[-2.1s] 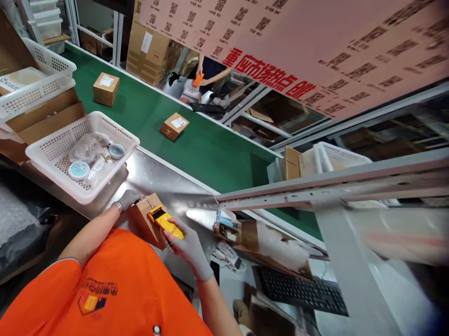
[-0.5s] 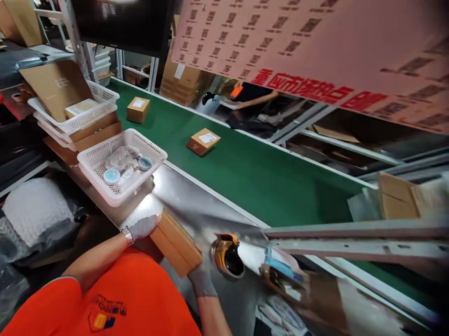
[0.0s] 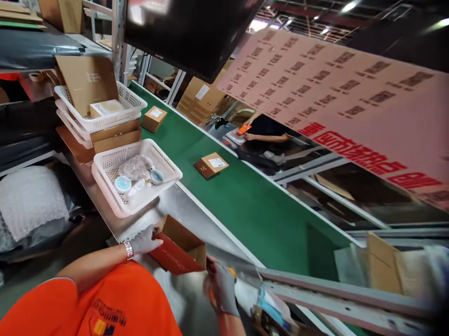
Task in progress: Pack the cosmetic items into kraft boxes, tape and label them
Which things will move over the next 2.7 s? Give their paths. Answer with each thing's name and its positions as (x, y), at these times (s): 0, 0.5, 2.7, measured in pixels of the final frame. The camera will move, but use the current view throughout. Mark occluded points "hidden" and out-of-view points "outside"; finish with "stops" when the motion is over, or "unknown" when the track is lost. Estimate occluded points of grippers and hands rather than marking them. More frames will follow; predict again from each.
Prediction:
small kraft box: hidden (175, 250) (156, 231)
round jar with light blue lid: (123, 184) (123, 184) (153, 164)
clear bubble wrap pouch: (135, 166) (135, 166) (121, 163)

